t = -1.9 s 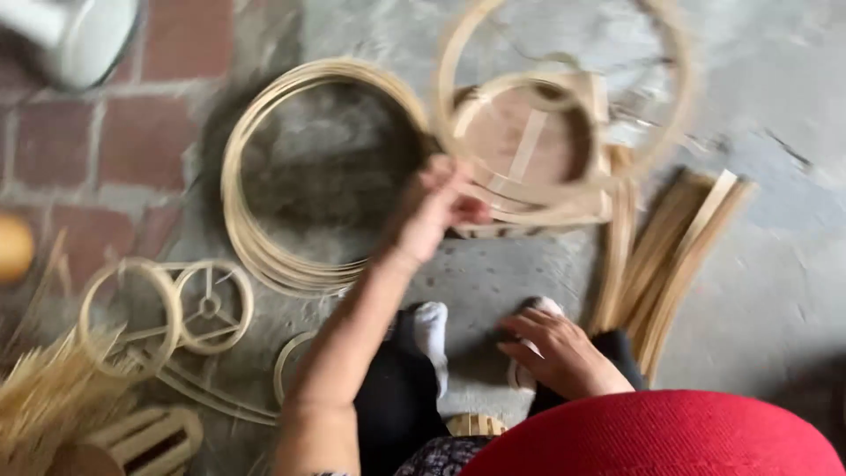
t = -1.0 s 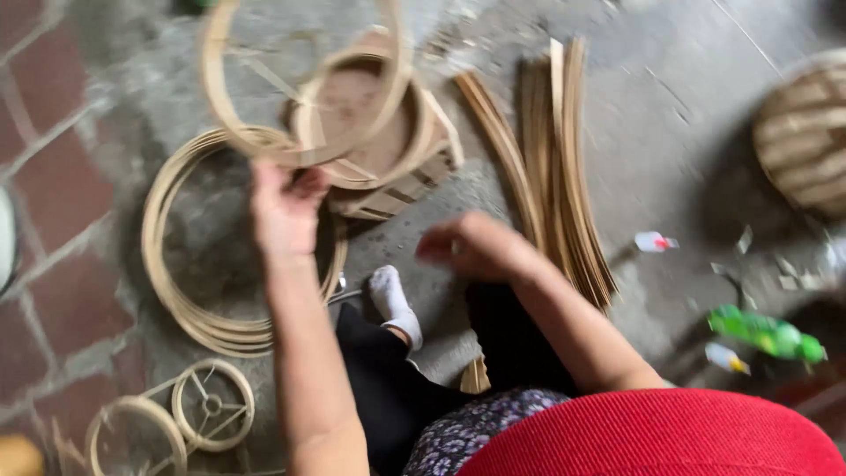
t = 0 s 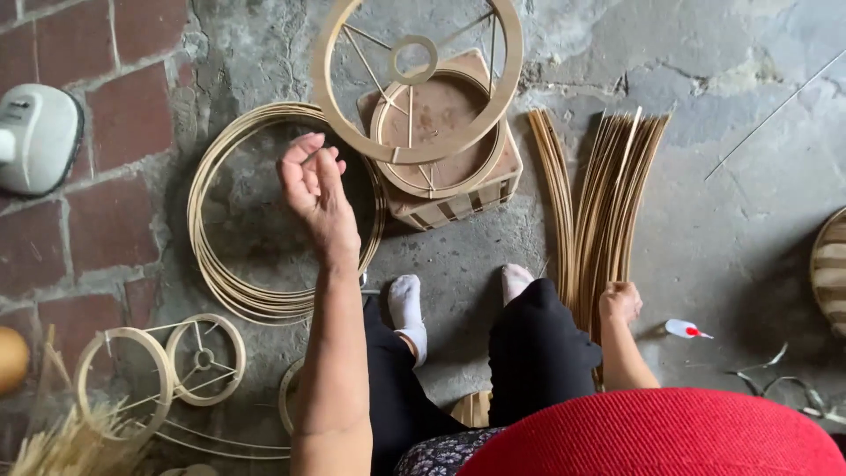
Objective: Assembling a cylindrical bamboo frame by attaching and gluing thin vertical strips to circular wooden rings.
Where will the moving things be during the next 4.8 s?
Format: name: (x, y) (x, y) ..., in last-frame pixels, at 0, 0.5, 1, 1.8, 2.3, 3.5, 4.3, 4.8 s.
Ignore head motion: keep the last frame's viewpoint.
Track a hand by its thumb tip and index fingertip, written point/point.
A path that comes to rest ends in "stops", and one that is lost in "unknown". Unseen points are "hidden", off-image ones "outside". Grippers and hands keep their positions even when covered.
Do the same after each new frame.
flat wide bamboo strip: hidden hidden (649, 260) (462, 156) (495, 164) (657, 168) (646, 78) (605, 132)
thin curled bamboo strip: hidden hidden hidden hidden hidden (293, 262) (402, 206) (484, 200)
left hand: (323, 156)/(313, 141) (353, 147)/(352, 136) (333, 146)/(332, 135) (423, 210)/(427, 132) (351, 208)/(350, 197) (277, 288)/(276, 282) (484, 215)/(486, 210) (464, 213)/(462, 207)
right hand: (607, 288)/(609, 290) (614, 293)/(622, 301) (642, 275)/(649, 282) (652, 256)/(651, 257) (568, 239)/(571, 250) (651, 223)/(643, 233) (662, 191)/(687, 183) (630, 173)/(636, 175)

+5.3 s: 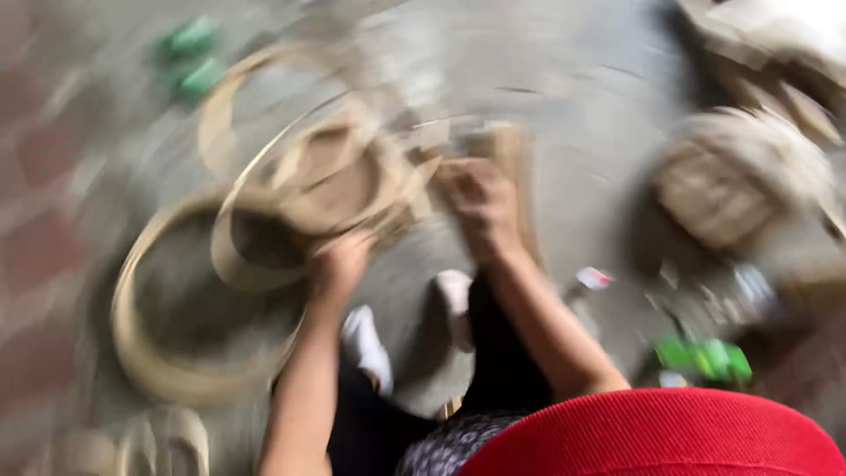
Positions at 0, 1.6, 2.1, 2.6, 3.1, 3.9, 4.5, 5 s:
flat wide bamboo strip: hidden (432, 171) (479, 175) (515, 178) (457, 98) (426, 139) (419, 150) (488, 108)
thin curled bamboo strip: (271, 245) (325, 258) (368, 231) (376, 229) (348, 234) (353, 259) (357, 262) (331, 237)
left hand: (361, 240)/(365, 236) (362, 254)/(361, 256) (381, 218)/(387, 222) (382, 219)/(390, 220) (364, 233)/(368, 234) (369, 243)/(370, 248) (369, 259)/(370, 257) (346, 225)/(331, 223)
right hand: (443, 195)/(441, 177) (454, 190)/(454, 194) unknown

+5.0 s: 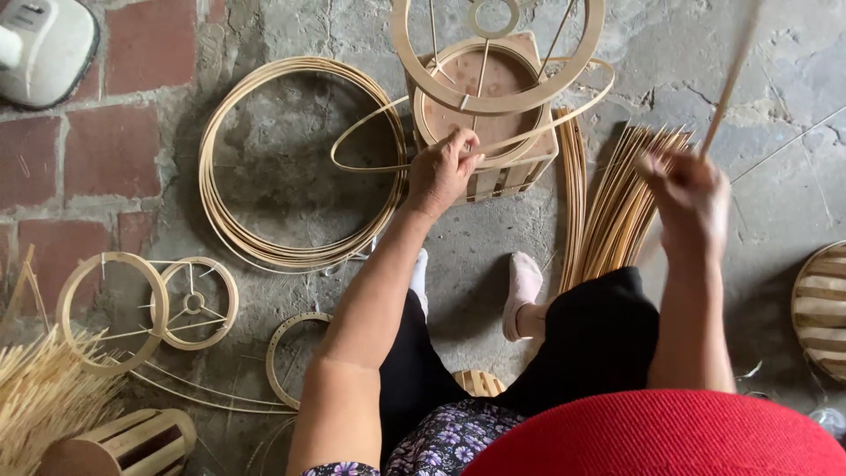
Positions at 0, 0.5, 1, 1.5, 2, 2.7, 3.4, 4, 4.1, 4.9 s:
cylindrical wooden ring frame: (489, 56) (489, 56) (489, 56) (475, 47) (477, 38) (476, 41) (484, 36) (481, 36) (482, 34) (475, 28)
flat wide bamboo strip: (724, 99) (580, 35) (607, 80) (639, 132) (630, 153) (671, 177) (675, 191) (672, 205) (673, 209) (688, 215)
thin curled bamboo strip: (463, 159) (463, 168) (475, 160) (522, 127) (562, 95) (564, 113) (579, 102) (574, 105) (576, 103) (574, 97)
left hand: (483, 154)/(470, 144) (477, 163)/(471, 155) (484, 162)/(477, 147) (510, 142)/(509, 118) (518, 133)/(531, 85) (502, 123)/(550, 87) (506, 131)/(558, 101) (506, 134)/(549, 111) (506, 135)/(549, 110) (517, 124)/(542, 107)
right hand: (647, 156)/(656, 154) (569, 46)/(576, 38) unknown

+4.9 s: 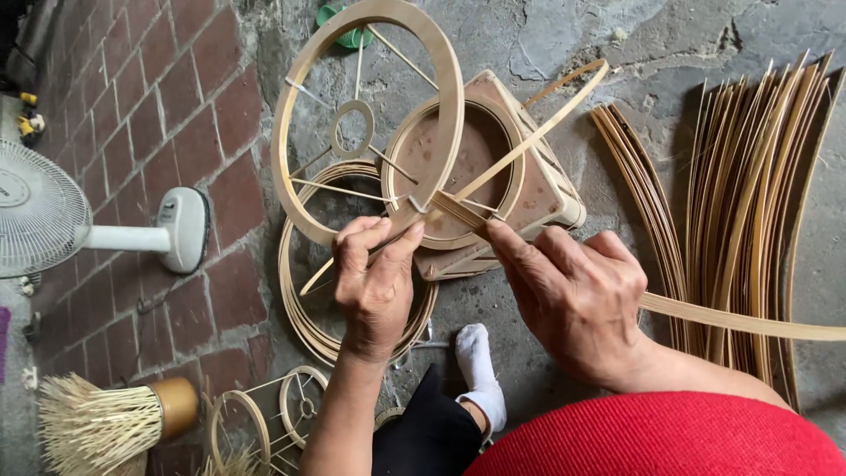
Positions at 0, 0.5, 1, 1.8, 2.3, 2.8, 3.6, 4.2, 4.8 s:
cylindrical wooden ring frame: (390, 139) (389, 138) (392, 160) (396, 159) (391, 173) (392, 202) (378, 207) (378, 192) (379, 193)
flat wide bamboo strip: (641, 300) (630, 302) (578, 283) (615, 318) (613, 341) (539, 353) (506, 346) stops
thin curled bamboo strip: (469, 188) (471, 189) (470, 192) (467, 186) (464, 198) (439, 218) (420, 225) (435, 220) (435, 223)
red-capped glue bottle: hidden hidden hidden outside outside outside (580, 375) (587, 380) (585, 386)
left hand: (421, 237)/(421, 226) (418, 235)/(415, 223) (426, 233)/(407, 209) (411, 240)/(396, 219) (411, 243)/(395, 222) (399, 254)/(387, 238) (395, 259)/(379, 244) (398, 261)/(401, 254) (399, 261)/(402, 254)
right hand: (501, 251)/(495, 216) (488, 347)/(467, 324) (662, 366)/(653, 348) outside outside outside (546, 383)/(554, 357) (547, 389)/(555, 369) (544, 390)/(553, 374)

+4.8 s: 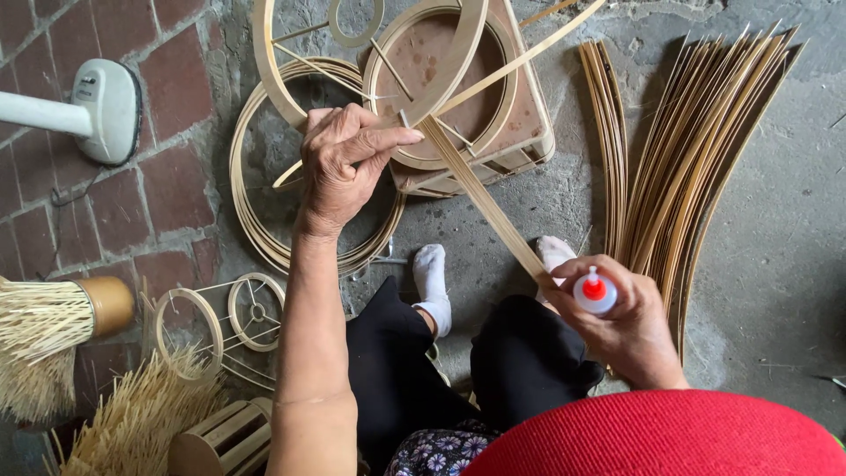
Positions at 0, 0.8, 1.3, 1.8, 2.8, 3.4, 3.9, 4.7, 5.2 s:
cylindrical wooden ring frame: (390, 50) (391, 51) (389, 58) (391, 78) (400, 82) (400, 85) (403, 86) (403, 86) (399, 69)
flat wide bamboo strip: (522, 251) (530, 253) (527, 248) (528, 243) (534, 241) (532, 243) (536, 248) (537, 250) (549, 253)
thin curled bamboo strip: (463, 97) (463, 105) (477, 106) (469, 126) (477, 129) (475, 131) (479, 133) (478, 135) (473, 136)
red-capped glue bottle: (595, 291) (642, 269) (537, 162) (472, 144) (382, 154) (376, 160) (364, 166) (375, 166) (747, 168)
left hand: (406, 141)/(418, 129) (405, 143)/(418, 131) (405, 145)/(373, 117) (406, 153)/(374, 119) (418, 159)/(381, 123) (418, 161)/(380, 126) (420, 161)/(382, 127) (420, 165)/(384, 128) (424, 167)/(401, 130)
right hand: (544, 296)/(554, 281) (625, 251)/(597, 240) (514, 180)/(543, 127) (490, 159)/(490, 125) (453, 167)/(418, 134) (450, 176)/(414, 143) (443, 177)/(400, 145) (451, 169)/(423, 150) (742, 173)/(784, 139)

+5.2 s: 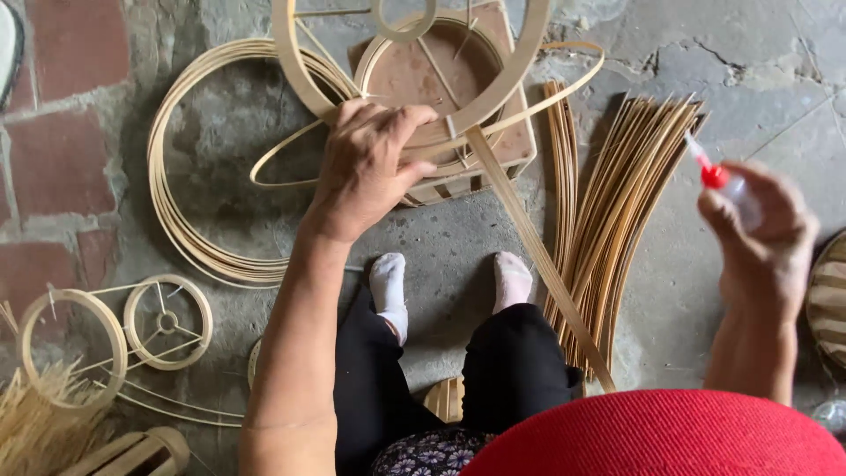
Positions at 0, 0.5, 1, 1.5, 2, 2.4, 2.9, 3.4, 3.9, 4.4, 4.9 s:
cylindrical wooden ring frame: (416, 56) (454, 41) (428, 54) stops
flat wide bamboo strip: (542, 258) (554, 273) (537, 267) (537, 267) (537, 267) (537, 267) (548, 265) (520, 305) (557, 323) (585, 364) (506, 368)
thin curled bamboo strip: (456, 141) (463, 293) (463, 293) (450, 305) (464, 295) (440, 277) (383, 226) (364, 218) (355, 225) (360, 232) (392, 219)
red-capped glue bottle: (730, 194) (680, 283) (663, 318) stops
left hand: (436, 159)/(431, 115) (462, 145)/(465, 113) (469, 166)/(452, 103) (270, 139)/(242, 116) (341, 175)/(330, 164) (317, 170)/(276, 156) (294, 170)/(290, 161) (286, 179)/(284, 173) (284, 187)/(282, 183) (275, 192)/(262, 194) (328, 145)/(325, 126)
right hand: (708, 200)/(737, 177) (673, 279)/(684, 271) (651, 322)/(694, 336) (530, 250)/(527, 258) (570, 241)/(563, 237) (599, 206)/(591, 202) (630, 425)/(614, 413) (636, 358)/(636, 340) (594, 274)/(587, 266) (532, 250)/(515, 244) (505, 218)/(482, 215)

